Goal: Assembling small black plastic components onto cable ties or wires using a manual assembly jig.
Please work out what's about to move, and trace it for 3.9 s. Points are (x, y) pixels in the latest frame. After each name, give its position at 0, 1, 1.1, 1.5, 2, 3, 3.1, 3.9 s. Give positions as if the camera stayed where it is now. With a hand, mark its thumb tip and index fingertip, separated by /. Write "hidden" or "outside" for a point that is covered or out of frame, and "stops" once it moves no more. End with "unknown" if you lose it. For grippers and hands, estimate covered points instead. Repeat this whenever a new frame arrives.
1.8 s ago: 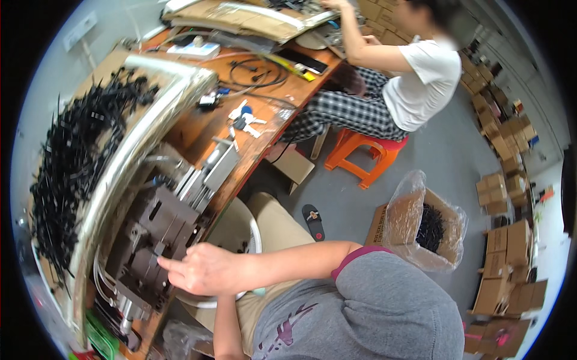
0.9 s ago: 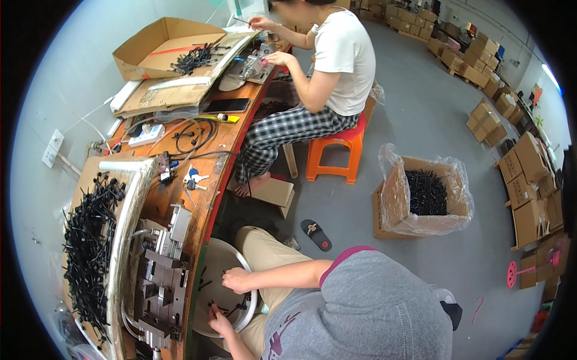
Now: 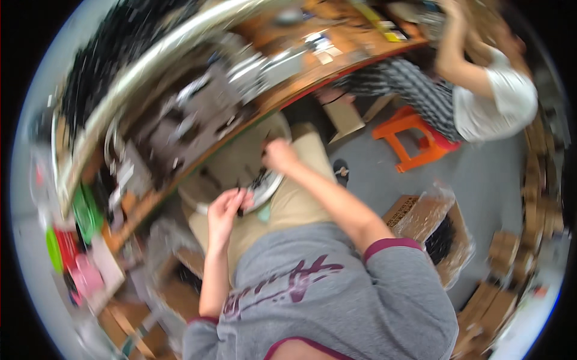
black plastic stem with knob: (240, 201) (226, 222) (222, 220) (199, 214) (234, 186) hidden hidden hidden
black plastic stem with knob: hidden (253, 176) (251, 185) (244, 200) (244, 203) hidden hidden hidden
left hand: (240, 193)/(244, 190) (226, 224)/(226, 217) (221, 220)/(222, 215) (207, 214)/(210, 211) (235, 195)/(230, 179) (140, 195)/(120, 185) (104, 193)/(85, 188) (105, 67)/(106, 58)
right hand: (267, 159)/(270, 154) (252, 182)/(258, 176) (246, 189)/(254, 185) (241, 210)/(252, 206) (237, 214)/(252, 204) (217, 170)/(208, 159) (218, 170)/(209, 160) (161, 40)/(152, 36)

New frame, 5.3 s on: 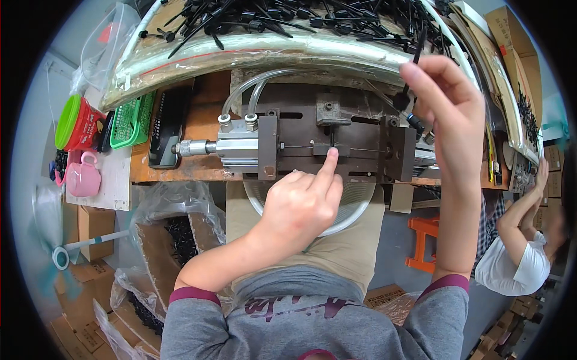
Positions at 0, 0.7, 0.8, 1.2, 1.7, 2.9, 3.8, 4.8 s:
black plastic stem with knob: (413, 70) (330, 143) (333, 142) (330, 141) hidden hidden hidden hidden
black plastic stem with knob: hidden hidden hidden (385, 37) (426, 68) (331, 144) hidden hidden
black plastic stem with knob: hidden hidden hidden hidden hidden (383, 167) (332, 142) hidden
black plastic stem with knob: hidden hidden hidden hidden hidden (388, 216) (411, 169) (332, 142)
left hand: (325, 198)/(330, 182) (328, 204)/(330, 188) (329, 198)/(330, 185) (325, 195)/(329, 182) (372, 177)/(379, 144) (332, 203)/(338, 182) (328, 199)/(330, 185) (317, 20)/(315, 13)
right hand: (407, 66)/(407, 66) (407, 45)/(407, 27) (401, 48)/(397, 31) (412, 51)/(404, 33) (407, 95)/(399, 69) (386, 200)/(390, 189) (437, 188)/(421, 144) (332, 194)/(333, 182)

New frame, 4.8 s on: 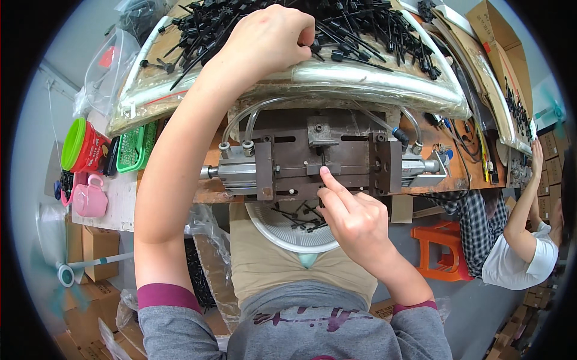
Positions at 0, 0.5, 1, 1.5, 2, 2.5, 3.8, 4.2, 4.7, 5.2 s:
black plastic stem with knob: (323, 162) (325, 194) hidden hidden hidden hidden hidden hidden hidden hidden
black plastic stem with knob: (313, 47) (322, 130) (326, 163) (323, 157) hidden hidden hidden hidden hidden hidden
bunch of black plastic stems: hidden hidden (365, 32) (366, 32) (397, 25) (410, 24) (411, 173) (375, 201) (397, 179) (379, 208)
black plastic stem with knob: hidden hidden hidden hidden (332, 76) hidden (322, 163) (324, 173) hidden hidden
black plastic stem with knob: hidden hidden hidden hidden hidden hidden hidden hidden (318, 185) (324, 173)
left hand: (302, 48)/(300, 41) (320, 179)/(320, 154) (324, 214)/(324, 202) (323, 210)/(324, 198) (330, 160)/(321, 127) (346, 71)/(342, 56) (324, 213)/(324, 199) (347, 244)/(349, 209) (319, 227)/(324, 210) (330, 220)/(335, 202)
right hand: (328, 210)/(328, 198) (343, 44)/(365, 28) (360, 45)/(357, 27) (361, 43)/(362, 30) (382, 21)/(378, 21) (396, 20)/(397, 21) (402, 169)/(407, 155) (372, 198)/(370, 177) (392, 171)/(393, 157) (375, 187)/(374, 187)

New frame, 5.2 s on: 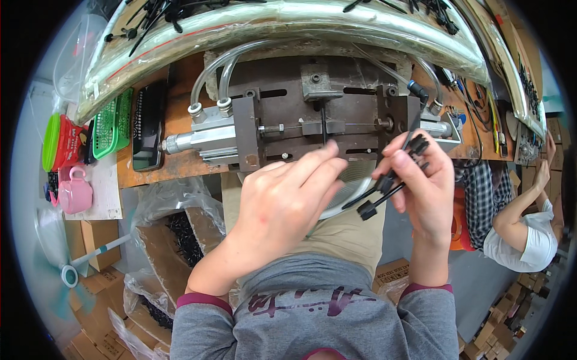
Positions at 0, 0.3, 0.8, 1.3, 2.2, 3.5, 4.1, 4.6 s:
bunch of black plastic stems: (394, 178) (377, 193) (407, 172) (400, 153) (395, 172) (324, 121) (326, 138) hidden
black plastic stem with knob: hidden (362, 165) (323, 120) (326, 150) hidden hidden hidden hidden
black plastic stem with knob: hidden hidden (393, 189) (382, 199) (324, 133) hidden hidden hidden
black plastic stem with knob: hidden hidden hidden hidden hidden outside (297, 68) (324, 121)
left hand: (333, 190)/(340, 168) (345, 217)/(359, 192) (321, 181)/(326, 162) (344, 244)/(362, 225) (344, 202)/(347, 174) outside (309, 149)/(309, 110) (324, 182)/(326, 169)
right hand: (391, 152)/(387, 151) (361, 164)/(357, 167) (411, 156)/(409, 147) (402, 140)/(396, 133) (388, 174)/(393, 162) (332, 178)/(337, 167) (374, 22)/outside outside

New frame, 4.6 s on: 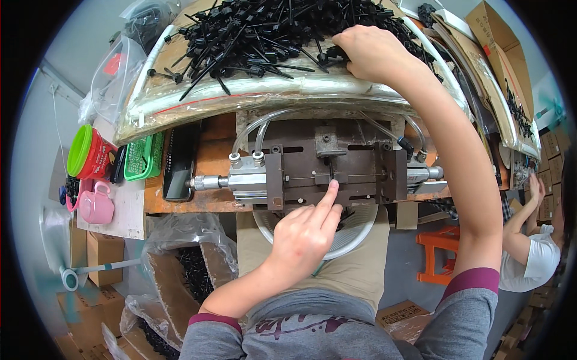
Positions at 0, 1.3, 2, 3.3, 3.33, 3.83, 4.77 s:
bunch of black plastic stems: (337, 54) (389, 222) (367, 224) (403, 198) (403, 198) (385, 217) (371, 206)
black plastic stem with knob: hidden hidden hidden (331, 170) (332, 169) (331, 187) hidden
black plastic stem with knob: hidden hidden hidden (386, 196) (386, 196) (365, 238) (334, 185)
left hand: (331, 222)/(333, 211) (334, 220)/(334, 204) (349, 235)/(348, 214) (335, 219)/(334, 208) (336, 218)/(334, 207) (355, 270)/(362, 236) (315, 165)/(308, 143)
right hand: (358, 56)/(344, 45) (369, 211)/(382, 196) (360, 232)/(347, 202) (401, 201)/(408, 193) (401, 202)/(408, 193) (379, 226)/(381, 216) (361, 229)/(366, 208)

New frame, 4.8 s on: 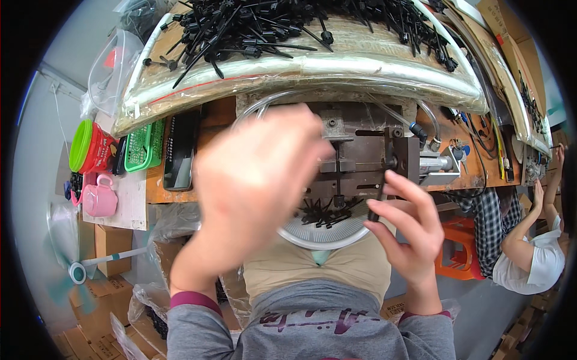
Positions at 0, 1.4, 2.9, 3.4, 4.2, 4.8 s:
black plastic stem with knob: hidden (324, 181) (336, 157) hidden hidden hidden
black plastic stem with knob: hidden hidden (405, 129) (338, 170) (338, 176) hidden
black plastic stem with knob: hidden hidden hidden hidden (324, 142) (339, 155)
left hand: (317, 152)/(308, 128) (322, 230)/(324, 207) (337, 210)/(335, 198) (333, 56)/(333, 34) (325, 193)/(329, 169) (337, 210)/(338, 196)
right hand: (368, 222)/(373, 200) (286, 46)/(293, 19) (407, 165)/(406, 132) (350, 214)/(352, 206) (356, 43)/(353, 19) (352, 27)/(350, 13)

